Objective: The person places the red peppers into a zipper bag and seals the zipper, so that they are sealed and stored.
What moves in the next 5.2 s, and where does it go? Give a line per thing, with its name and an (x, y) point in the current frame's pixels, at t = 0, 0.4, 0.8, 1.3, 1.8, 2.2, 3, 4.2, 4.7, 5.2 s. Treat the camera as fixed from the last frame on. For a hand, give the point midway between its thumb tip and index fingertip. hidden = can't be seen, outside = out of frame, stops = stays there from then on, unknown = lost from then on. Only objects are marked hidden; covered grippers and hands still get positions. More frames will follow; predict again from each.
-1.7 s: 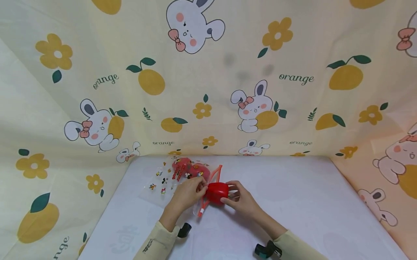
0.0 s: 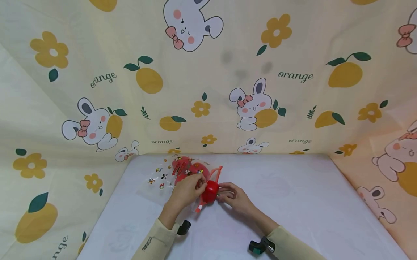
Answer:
red bell pepper: (210, 191) (208, 191) (206, 191) (204, 191) (201, 190) hidden hidden (194, 187) stops
left hand: (210, 186) (210, 186) (209, 185) (209, 184) (209, 184) (209, 186) (209, 185) (199, 207) (198, 212) (199, 214)
right hand: (223, 191) (221, 191) (217, 190) (214, 189) (211, 188) (210, 187) (211, 187) (204, 211) (201, 210) (201, 210)

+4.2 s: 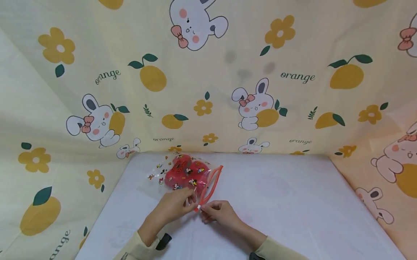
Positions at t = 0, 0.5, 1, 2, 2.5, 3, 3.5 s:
right hand: (205, 208) (202, 208) (202, 208) (207, 199) (205, 200) (211, 193) (217, 186)

